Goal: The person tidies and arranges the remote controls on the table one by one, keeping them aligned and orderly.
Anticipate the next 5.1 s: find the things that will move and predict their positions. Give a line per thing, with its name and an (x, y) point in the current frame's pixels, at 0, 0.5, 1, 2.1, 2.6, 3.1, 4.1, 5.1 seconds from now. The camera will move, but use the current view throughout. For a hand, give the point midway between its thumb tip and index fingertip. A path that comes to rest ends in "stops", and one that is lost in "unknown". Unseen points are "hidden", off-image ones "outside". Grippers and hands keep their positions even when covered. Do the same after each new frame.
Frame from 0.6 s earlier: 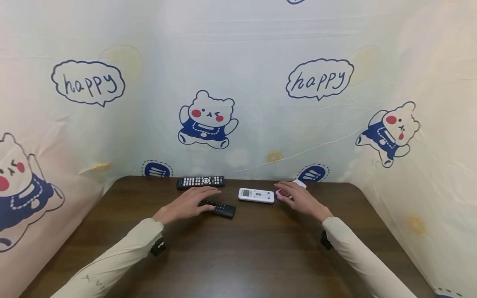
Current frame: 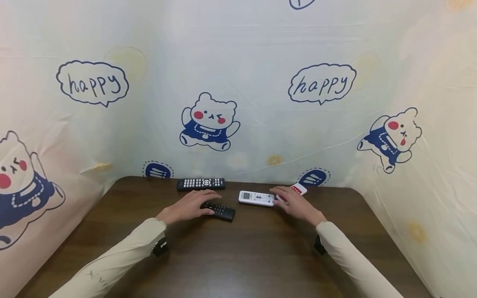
white remote with gray screen: (257, 199) (257, 198) (256, 199) (258, 201) (259, 204) (262, 210) stops
left hand: (210, 205) (210, 208) (209, 207) (206, 206) (205, 205) (203, 204) (202, 201) (199, 209)
right hand: (266, 198) (260, 197) (253, 198) (255, 200) (257, 203) (259, 209) (259, 214) (258, 214)

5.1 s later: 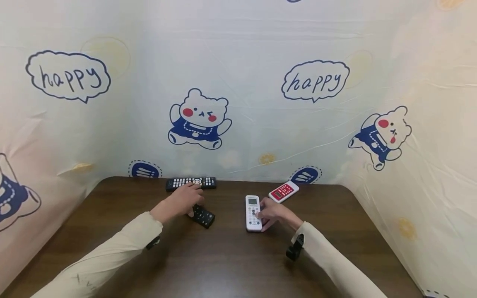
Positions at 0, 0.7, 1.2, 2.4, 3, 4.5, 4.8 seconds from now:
slim black remote with small dark buttons: (195, 211) (191, 215) (193, 208) (216, 211) (224, 215) (229, 216) (230, 216)
left hand: (190, 211) (192, 212) (193, 202) (209, 197) (215, 202) (218, 206) (218, 206)

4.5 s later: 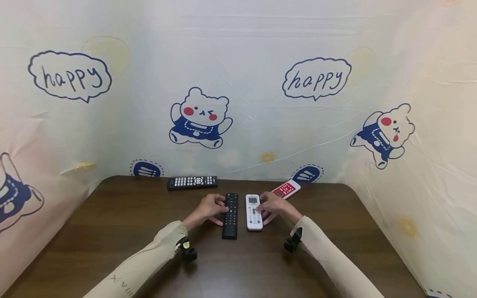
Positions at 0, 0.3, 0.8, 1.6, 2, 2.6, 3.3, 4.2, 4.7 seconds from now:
red and white remote: (285, 190) (285, 190) (285, 190) (285, 190) (285, 192) (286, 199) (281, 199) (279, 207) (276, 211)
right hand: (251, 205) (253, 203) (260, 192) (266, 187) (270, 196) (270, 194) (275, 191) (274, 192) (272, 197)

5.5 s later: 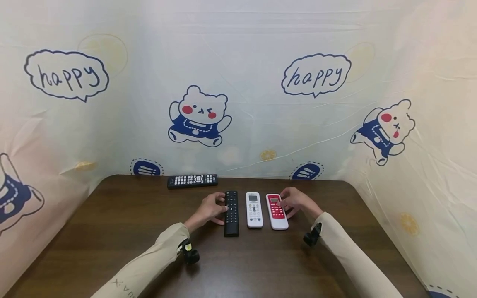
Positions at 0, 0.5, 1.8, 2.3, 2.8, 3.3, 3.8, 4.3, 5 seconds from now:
left hand: (219, 203) (219, 202) (211, 198) (209, 195) (204, 191) (197, 177) (191, 174) (189, 176) (184, 183)

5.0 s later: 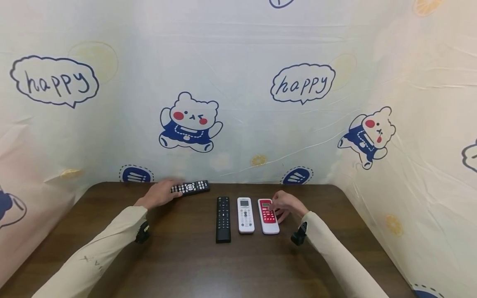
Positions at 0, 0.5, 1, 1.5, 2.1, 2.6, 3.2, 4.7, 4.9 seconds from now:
large black remote with white buttons: (185, 189) (187, 191) (187, 192) (189, 193) (190, 195) (188, 198) stops
left hand: (175, 189) (175, 193) (176, 193) (178, 195) (178, 197) (179, 197) (178, 199) (179, 197) (180, 195)

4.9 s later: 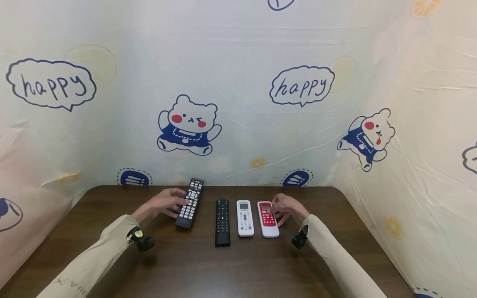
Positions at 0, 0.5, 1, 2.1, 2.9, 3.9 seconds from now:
large black remote with white buttons: (190, 203) (192, 203) (193, 205) (195, 217) (197, 221) (196, 223)
left hand: (179, 198) (182, 195) (182, 197) (184, 207) (186, 213) (183, 217)

